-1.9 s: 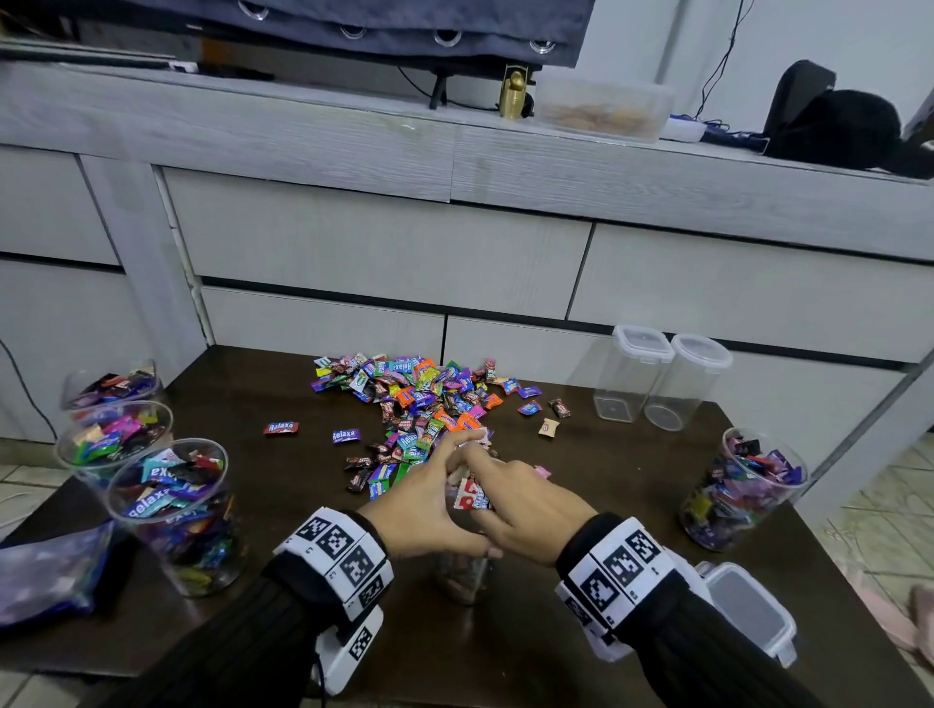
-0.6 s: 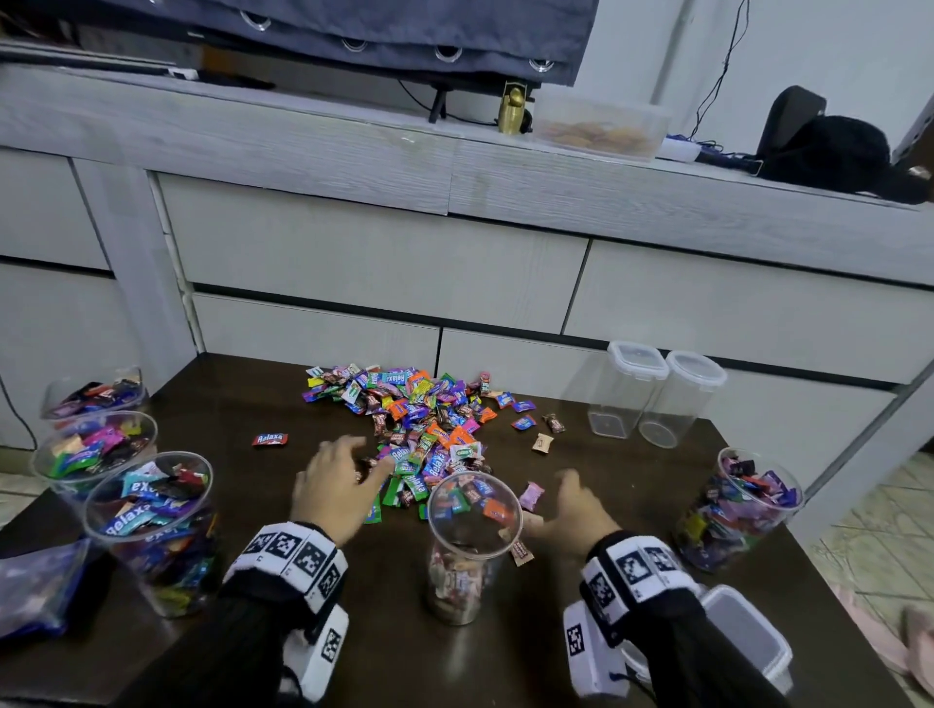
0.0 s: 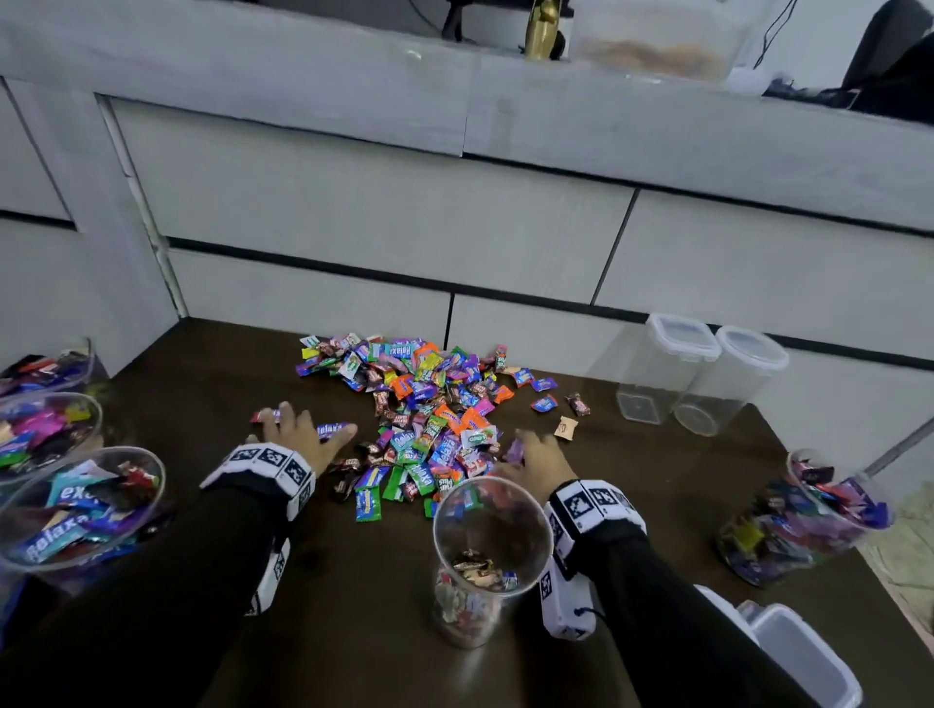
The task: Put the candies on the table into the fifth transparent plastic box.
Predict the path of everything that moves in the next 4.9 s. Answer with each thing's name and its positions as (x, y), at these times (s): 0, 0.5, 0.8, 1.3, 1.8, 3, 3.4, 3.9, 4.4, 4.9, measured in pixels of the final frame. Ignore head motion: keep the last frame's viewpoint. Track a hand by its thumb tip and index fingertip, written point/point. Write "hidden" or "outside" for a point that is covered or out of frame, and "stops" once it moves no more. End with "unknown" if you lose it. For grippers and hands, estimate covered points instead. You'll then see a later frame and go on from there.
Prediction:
handful of wrapped candies: (430, 453) (426, 444) (431, 442) (442, 441) (461, 442) (540, 473) (558, 485) (574, 479) (578, 465) (580, 453)
left hand: (354, 428)/(305, 412) (428, 495)/(415, 409) (434, 477)/(432, 412) (415, 458)/(421, 433) (430, 429)/(409, 420) (531, 426)/(495, 376) (542, 460)/(510, 402) (543, 478)/(530, 440) (538, 525)/(535, 494) (515, 546)/(534, 515)
right hand: (494, 465)/(515, 437) (433, 481)/(444, 400) (434, 471)/(444, 411) (470, 455)/(462, 426) (499, 443)/(494, 421) (532, 451)/(525, 429) (549, 454)/(549, 444) (565, 442)/(561, 425) (556, 441)/(555, 426) (554, 436)/(553, 421)

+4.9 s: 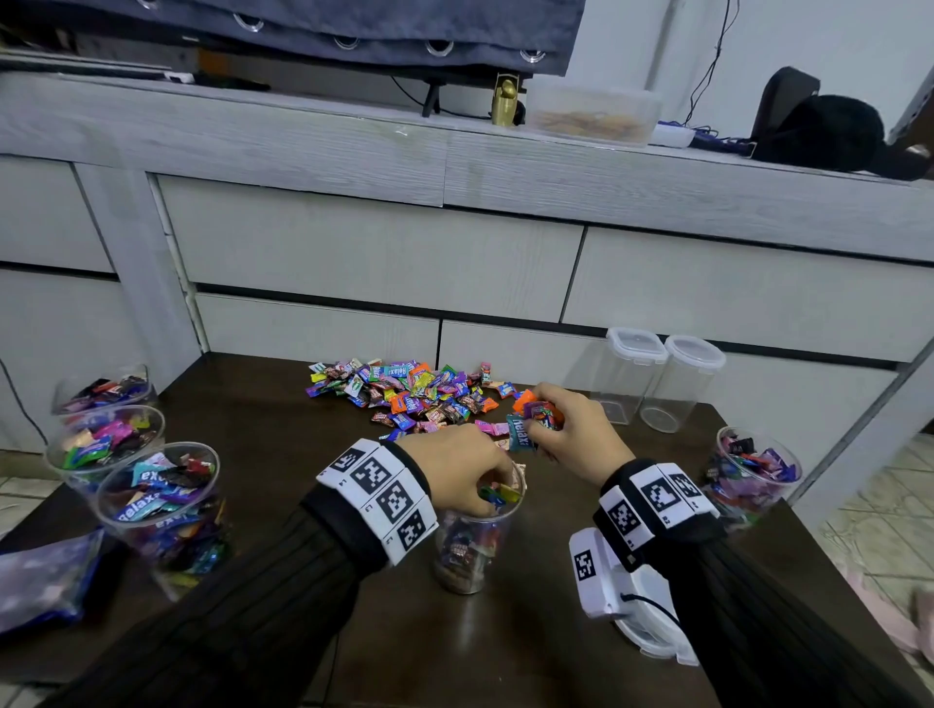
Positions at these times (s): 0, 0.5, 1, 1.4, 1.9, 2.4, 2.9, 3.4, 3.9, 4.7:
handful of wrapped candies: (534, 418) (535, 417) (467, 467) (458, 476) (462, 514) stops
handful of wrapped candies: hidden hidden hidden hidden hidden (442, 446) (442, 454) (444, 454) (455, 450) (488, 412)
left hand: (496, 506)/(511, 484) (502, 497)/(501, 432) (487, 539)/(484, 459) (487, 538)/(482, 460) (478, 554)/(486, 471) (424, 462)/(387, 429) (439, 487)/(400, 434) (439, 468)/(434, 429) (431, 451)/(429, 435) (457, 398)/(461, 390)
right hand: (523, 420)/(522, 408) (526, 422)/(523, 409) (455, 478)/(448, 463) (445, 482)/(442, 467) (449, 514)/(445, 486) (507, 517)/(549, 464) (456, 489)/(472, 422) (445, 477)/(444, 441) (479, 459)/(470, 443) (520, 424)/(508, 406)

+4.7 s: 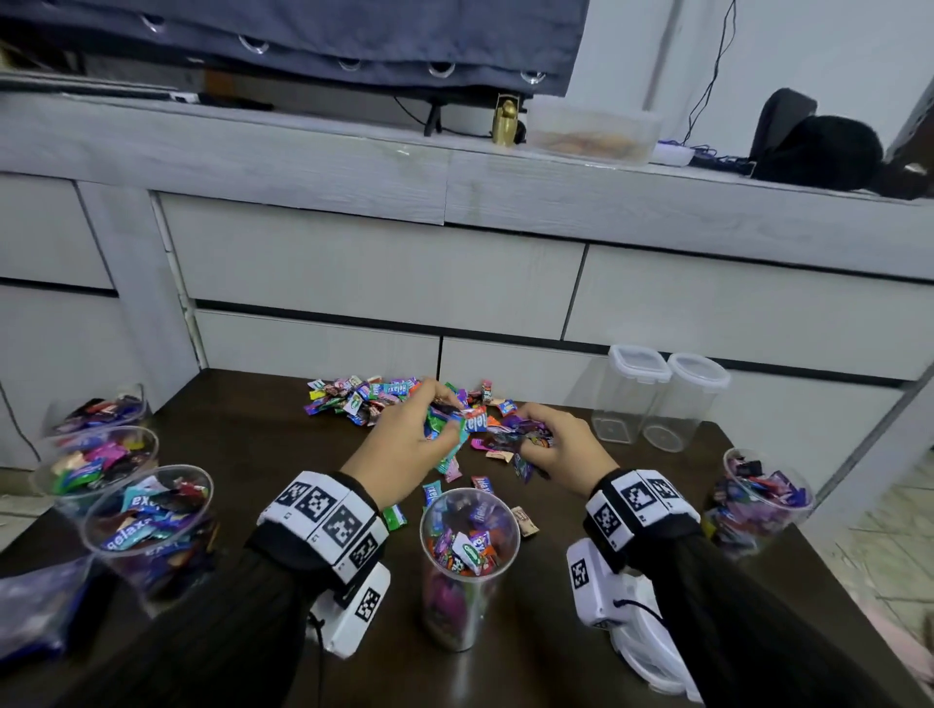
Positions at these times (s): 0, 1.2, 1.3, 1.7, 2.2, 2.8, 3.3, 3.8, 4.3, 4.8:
handful of wrapped candies: (489, 434) (531, 440) (532, 441) (542, 427) (491, 469) (460, 528) (457, 525) (454, 511) (459, 523) (459, 523)
left hand: (458, 419)/(462, 412) (505, 547)/(507, 513) (502, 551)/(508, 522) (500, 554)/(502, 532) (460, 555)/(436, 418) (484, 584)/(474, 486) (481, 578)/(474, 469) (477, 563)/(470, 470) (478, 562)/(472, 474) (473, 575)/(469, 472)
right hand: (522, 445)/(510, 426) (528, 448)/(519, 426) (527, 447)/(518, 426) (536, 431)/(528, 414) (484, 475)/(470, 459) (462, 529)/(436, 496) (455, 545)/(431, 488) (445, 532)/(440, 479) (442, 521)/(425, 490) (468, 467)/(461, 455)

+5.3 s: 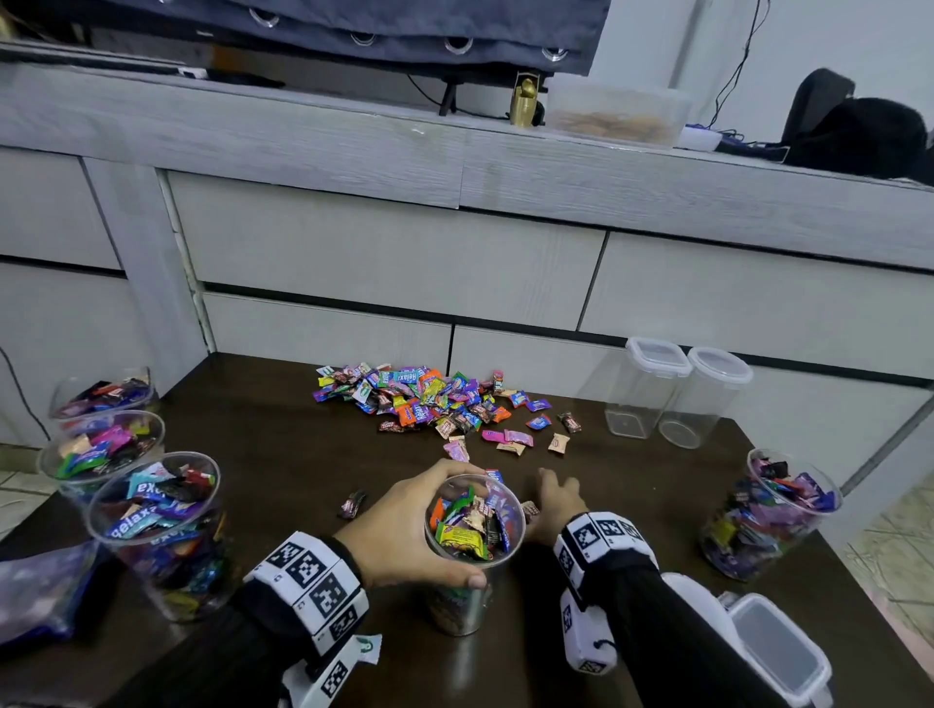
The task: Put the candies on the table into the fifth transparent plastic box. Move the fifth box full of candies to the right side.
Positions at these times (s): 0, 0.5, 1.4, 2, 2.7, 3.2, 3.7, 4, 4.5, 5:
round clear plastic container: (467, 555) (465, 543) (488, 550) (486, 558) (487, 562) (624, 553) (675, 501) (675, 503) (705, 476) (705, 476)
square clear plastic container: (644, 394) (644, 394) (644, 394) (644, 394) (644, 394) (644, 394) (644, 394) (644, 394) (646, 375) (621, 393)
few purple wrapped candies: hidden hidden (543, 447) (486, 490) (491, 521) (625, 507) hidden hidden hidden hidden
left hand: (482, 580)/(489, 473) (483, 577)/(486, 469) (499, 572)/(499, 469) (505, 572)/(497, 470) (491, 600)/(500, 468) (467, 627)/(476, 556) (473, 628)/(476, 555) (477, 623)/(474, 546) stops
right hand: (503, 531)/(541, 471) (464, 502)/(468, 500) (540, 446)/(535, 432) (481, 505)/(470, 469) (463, 562)/(470, 468) (616, 543)/(612, 468) (660, 472)/(686, 425) (649, 461)/(682, 416) (622, 366)/(641, 349) (625, 361)/(630, 347)

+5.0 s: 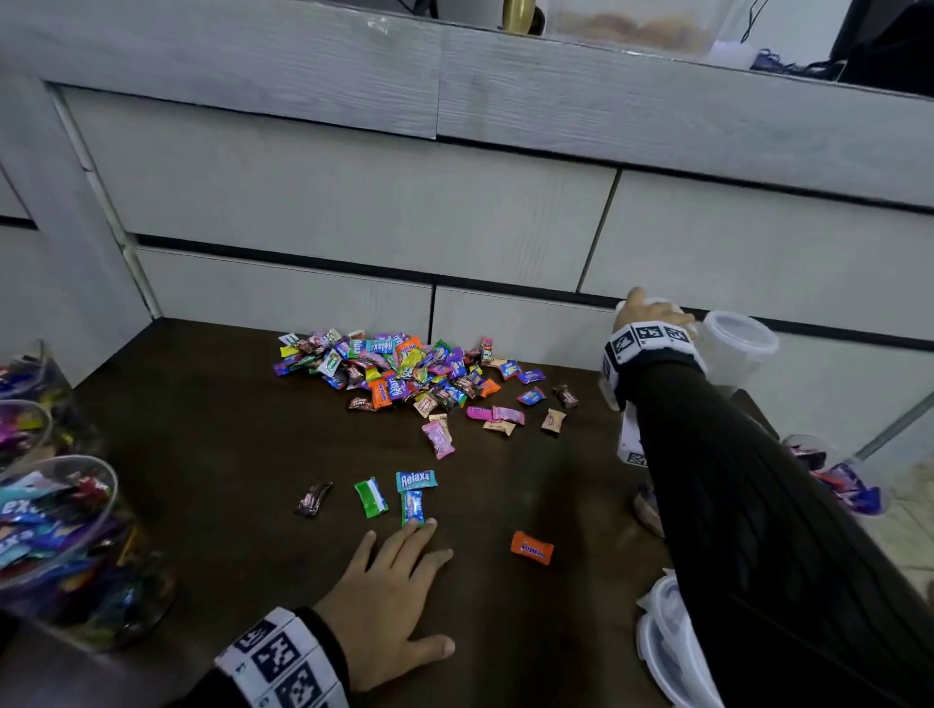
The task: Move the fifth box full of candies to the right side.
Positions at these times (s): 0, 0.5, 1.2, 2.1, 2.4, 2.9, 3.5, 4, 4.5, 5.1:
square clear plastic container: (628, 365) (579, 434) (609, 580) (465, 633) (464, 627) (463, 627) (464, 623) (460, 623) (463, 618) (467, 627)
square clip-on plastic lid: (657, 314) (598, 370) (606, 487) (477, 559) (476, 554) (480, 547) (479, 548) (470, 547) (476, 542) (484, 551)
left hand: (454, 640)/(456, 544) (456, 638)/(455, 539) (507, 620)/(498, 479) (477, 647)/(471, 509) (467, 641)/(473, 508) (490, 648)/(470, 488) (495, 639)/(477, 497) (484, 629)/(468, 498) (484, 650)/(468, 495) (498, 633)/(474, 497)
right hand: (634, 328)/(640, 311) (573, 377)/(595, 344) (574, 520)/(586, 423) (435, 448)/(465, 500) (458, 452)/(471, 491) (477, 507)/(520, 530) (470, 438)/(477, 467) (468, 463)/(513, 501) (465, 471)/(521, 513) (477, 490)/(519, 533)

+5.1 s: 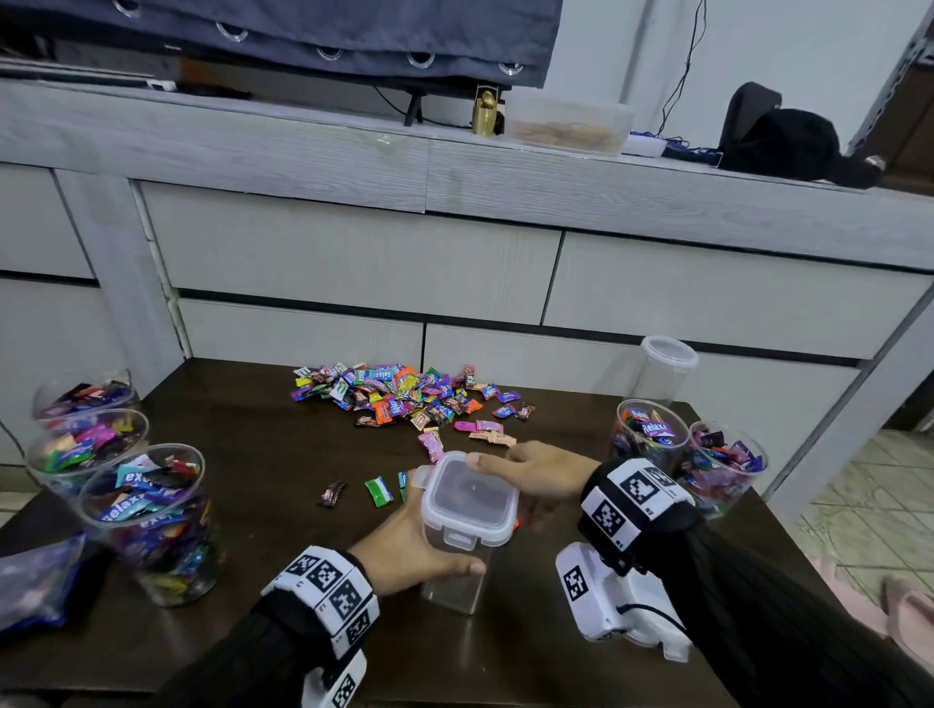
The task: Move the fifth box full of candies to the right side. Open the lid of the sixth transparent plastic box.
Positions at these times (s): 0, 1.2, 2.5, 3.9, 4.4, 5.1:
square clear plastic container: (460, 558) (459, 541) (476, 530) stops
square clip-on plastic lid: (470, 498) (462, 463) (755, 616) hidden hidden hidden
left hand: (483, 565)/(462, 475) (490, 561)/(476, 475) (428, 578)/(405, 475) (422, 455)/(392, 381) (424, 443)/(413, 398) (433, 471)/(432, 421)
right hand: (464, 458)/(496, 493) (429, 499)/(454, 418) (701, 580)/(693, 508) (447, 434)/(485, 384) (427, 429)/(431, 393) (435, 471)/(437, 429)

